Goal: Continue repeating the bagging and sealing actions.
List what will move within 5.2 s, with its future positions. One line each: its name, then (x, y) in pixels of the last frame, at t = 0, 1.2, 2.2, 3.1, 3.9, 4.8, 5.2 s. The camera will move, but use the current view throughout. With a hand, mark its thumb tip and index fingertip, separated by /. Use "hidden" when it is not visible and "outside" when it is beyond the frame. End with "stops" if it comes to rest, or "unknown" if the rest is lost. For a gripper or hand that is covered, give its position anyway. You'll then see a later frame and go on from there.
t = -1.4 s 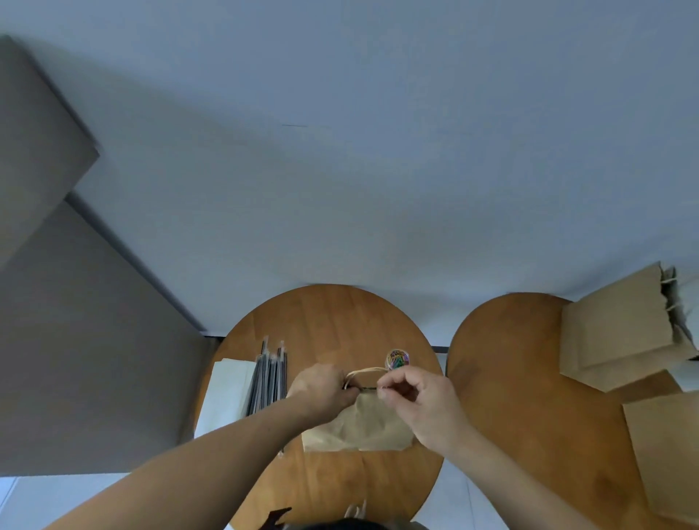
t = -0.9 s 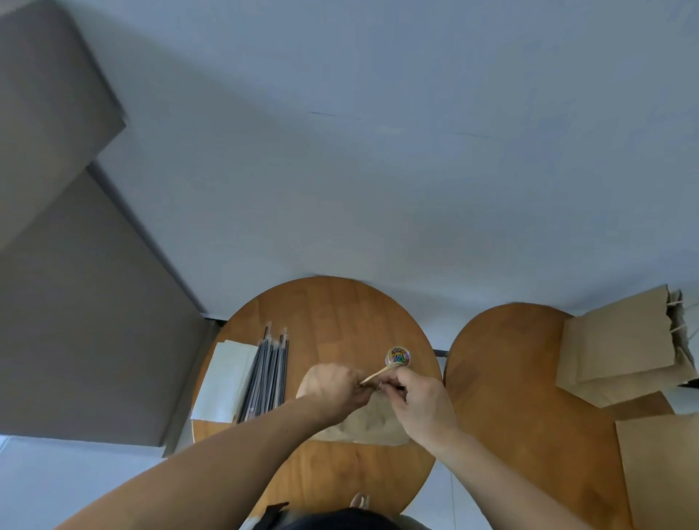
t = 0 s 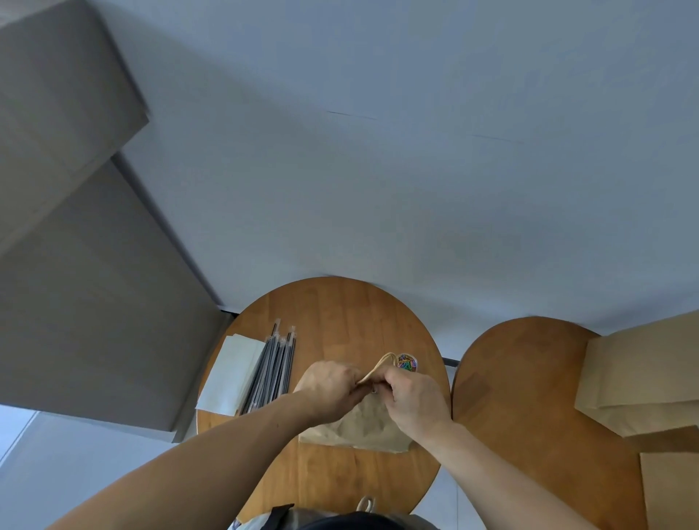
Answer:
brown paper bag with handles: (356, 422) (358, 420) (335, 360) outside outside outside outside
white paper clip: hidden (370, 396) (345, 314) hidden hidden outside outside
left hand: (371, 381)/(351, 390) (326, 406)/(328, 368) (284, 342)/(287, 338) unknown
right hand: (375, 381)/(370, 380) (396, 406)/(403, 372) (390, 324)/(394, 337) outside outside outside outside

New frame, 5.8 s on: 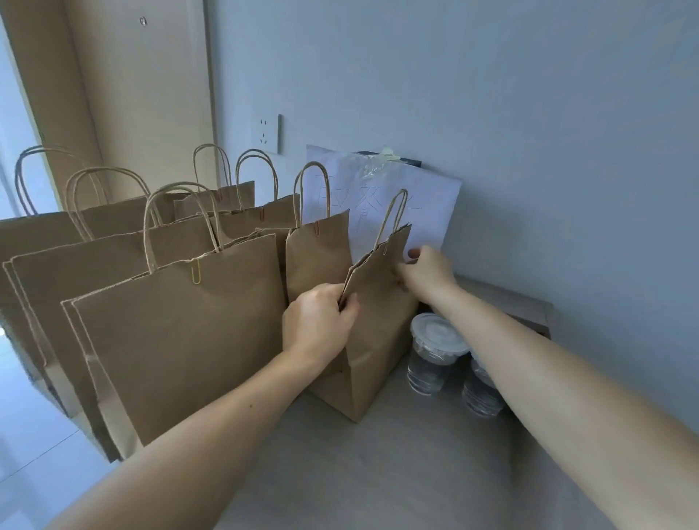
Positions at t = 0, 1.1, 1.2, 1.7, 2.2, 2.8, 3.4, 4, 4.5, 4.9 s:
left hand: (350, 295)/(329, 318) (364, 286)/(328, 237) (390, 275)/(358, 219) (684, 433)/(628, 365) outside outside outside outside outside outside
right hand: (397, 267)/(401, 263) (391, 280)/(403, 277) (412, 281)/(428, 271) outside outside outside outside outside outside outside

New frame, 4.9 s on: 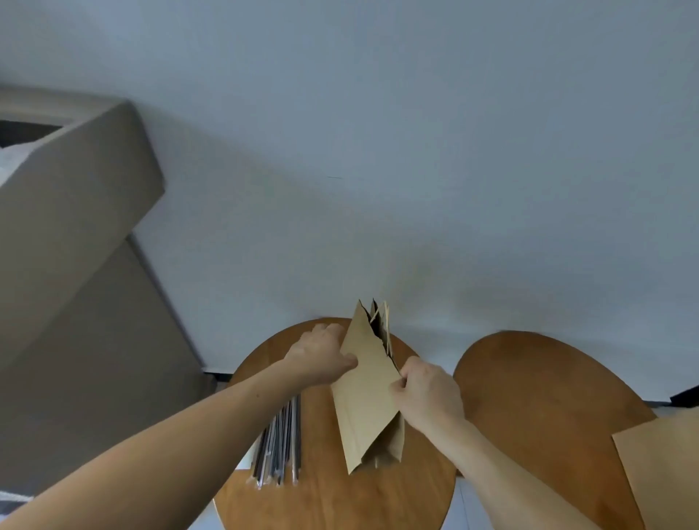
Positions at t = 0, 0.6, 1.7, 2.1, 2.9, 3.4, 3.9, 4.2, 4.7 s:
brown paper bag with handles: (368, 391) (354, 416) (366, 398) (355, 401) (326, 388) stops
clear lidded plastic cup: (16, 178) (16, 178) (16, 178) (16, 178) (16, 178) (16, 178) (9, 171) (34, 194) (15, 205)
left hand: (352, 356)/(339, 327) (350, 406)/(332, 380) (311, 394)/(311, 399) (341, 416)/(325, 382) (264, 280)/(254, 247) outside outside outside outside
right hand: (402, 379)/(405, 385) (360, 416)/(374, 414) (410, 400)/(414, 395) (374, 409)/(385, 392) (321, 295)/(320, 272) (126, 152)/(127, 123) outside/(14, 163) outside/(9, 164) outside

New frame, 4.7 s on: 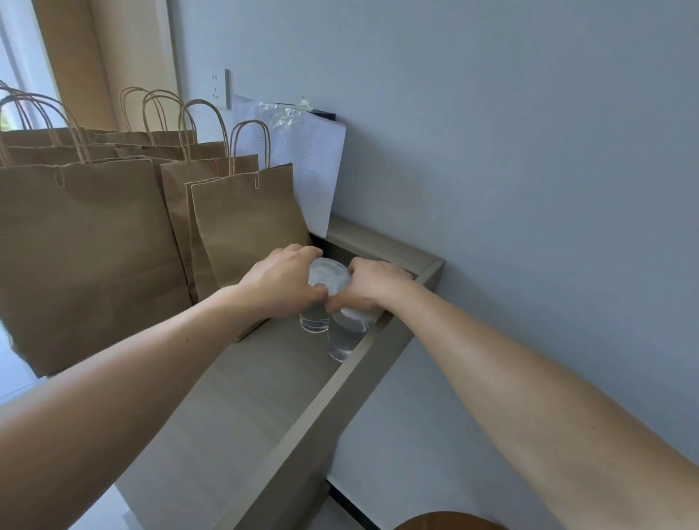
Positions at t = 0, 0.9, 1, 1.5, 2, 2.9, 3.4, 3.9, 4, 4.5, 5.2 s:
clear lidded plastic cup: (349, 330) (664, 435) outside outside outside outside outside outside stops
left hand: (324, 285)/(319, 246) (565, 385)/(555, 330) (590, 442)/(579, 381) outside outside outside outside outside outside outside outside
right hand: (322, 308)/(350, 280) (643, 408)/(653, 344) (679, 471)/(690, 401) outside outside outside outside outside outside outside outside

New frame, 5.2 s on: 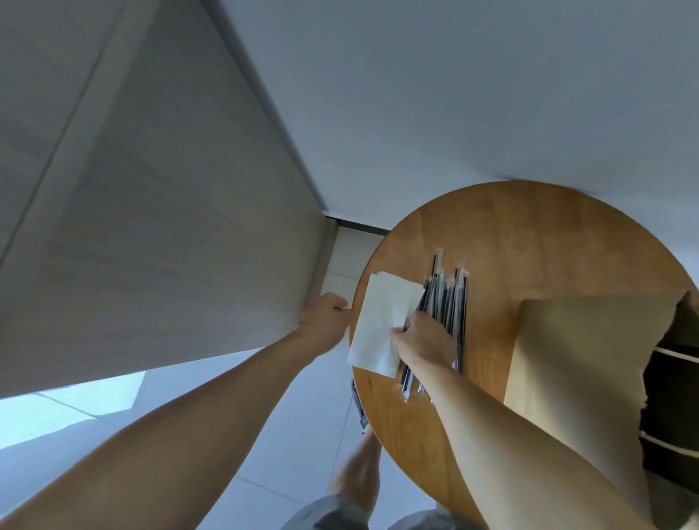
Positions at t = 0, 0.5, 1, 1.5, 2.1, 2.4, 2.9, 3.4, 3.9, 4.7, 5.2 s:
brown paper bag with handles: (606, 399) (606, 399) (606, 399) (606, 399) (606, 399) (606, 399) (606, 399) (606, 399) (616, 412) (661, 416) (648, 395)
white paper napkin: (383, 323) (389, 321) (399, 340) (396, 359) (420, 342) (480, 316) (672, 353) outside outside (660, 405) (599, 396)
wrapped black straw: hidden hidden hidden (462, 335) (482, 304) (498, 305) outside outside outside (693, 403) (611, 392)
left hand: (349, 308)/(353, 310) (354, 324)/(360, 324) (396, 336)/(390, 334) (392, 350)/(389, 348) (410, 322)/(412, 317) (460, 317)/(472, 320) (651, 308)/(643, 283) outside (667, 423)/(595, 379) (598, 379)/(608, 400) (574, 377)/(585, 384)
right hand: (401, 328)/(407, 338) (407, 320)/(409, 332) (429, 343)/(426, 351) (454, 362)/(461, 373) (457, 353)/(459, 346) (474, 369)/(468, 368) (656, 358)/(675, 343) outside outside (672, 404)/(654, 387) (576, 374)/(574, 373)

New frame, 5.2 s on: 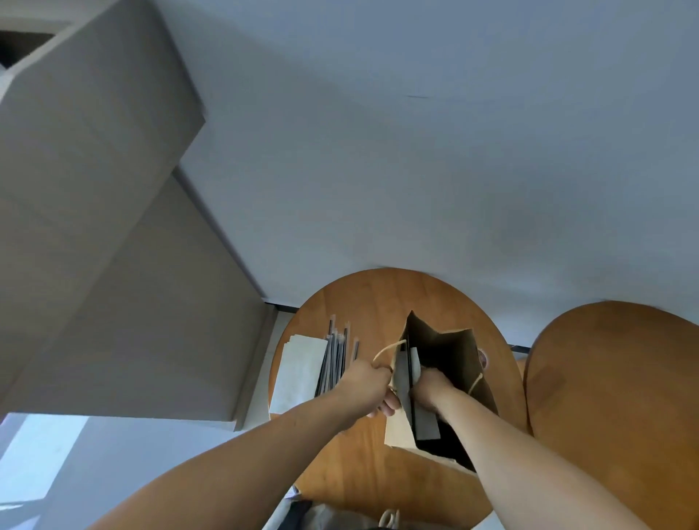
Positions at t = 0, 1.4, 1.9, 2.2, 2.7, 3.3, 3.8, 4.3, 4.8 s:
brown paper bag with handles: (439, 388) (433, 396) (427, 393) (434, 384) (418, 381) (426, 387) (431, 422) (436, 421) (443, 411)
white paper napkin: (418, 396) (429, 409) (429, 409) (429, 398) (430, 385) hidden hidden hidden hidden
wrapped black straw: (411, 385) (422, 408) (422, 408) (426, 392) (430, 389) hidden hidden hidden hidden
left hand: (381, 372)/(392, 379) (425, 418)/(406, 384) (402, 414)/(398, 416) (401, 406)/(404, 422) (424, 416)/(413, 424) (425, 395)/(415, 411) (421, 397)/(425, 404) (441, 390)/(412, 399) (436, 376)/(417, 391)
right hand: (405, 384)/(404, 383) (462, 372)/(464, 379) (431, 495)/(459, 404) (437, 461)/(468, 428) (431, 440)/(452, 429) (425, 460)/(427, 429) (457, 408)/(463, 393) (458, 394)/(462, 395) (502, 352)/(495, 356)

